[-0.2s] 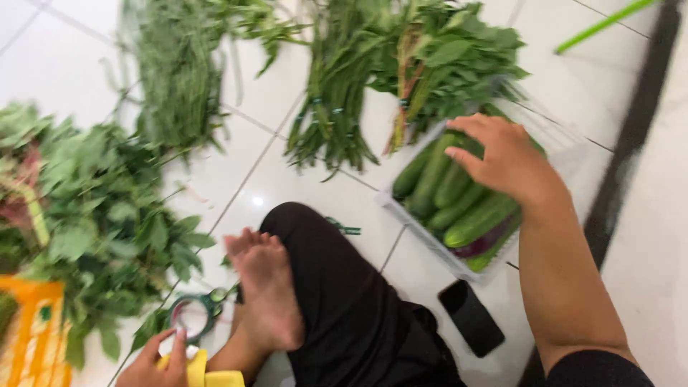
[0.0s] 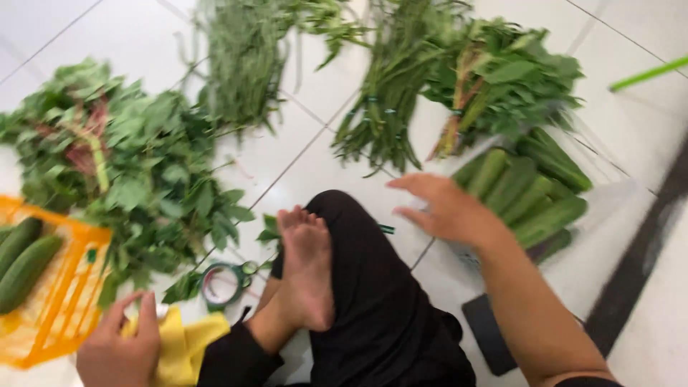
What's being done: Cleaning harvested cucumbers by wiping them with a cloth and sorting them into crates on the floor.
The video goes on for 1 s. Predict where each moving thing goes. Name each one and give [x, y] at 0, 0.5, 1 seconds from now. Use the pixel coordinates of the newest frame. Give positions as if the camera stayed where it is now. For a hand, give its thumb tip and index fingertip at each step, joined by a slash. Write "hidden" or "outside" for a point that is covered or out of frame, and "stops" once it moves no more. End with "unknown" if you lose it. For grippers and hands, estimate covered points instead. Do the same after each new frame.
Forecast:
yellow cloth: [183, 346] [123, 349] [158, 329]
left hand: [146, 300]/[137, 297] [77, 326]/[81, 323] [78, 335]/[118, 296]
right hand: [401, 212]/[390, 184] [314, 239]/[311, 212] [186, 345]/[191, 312]

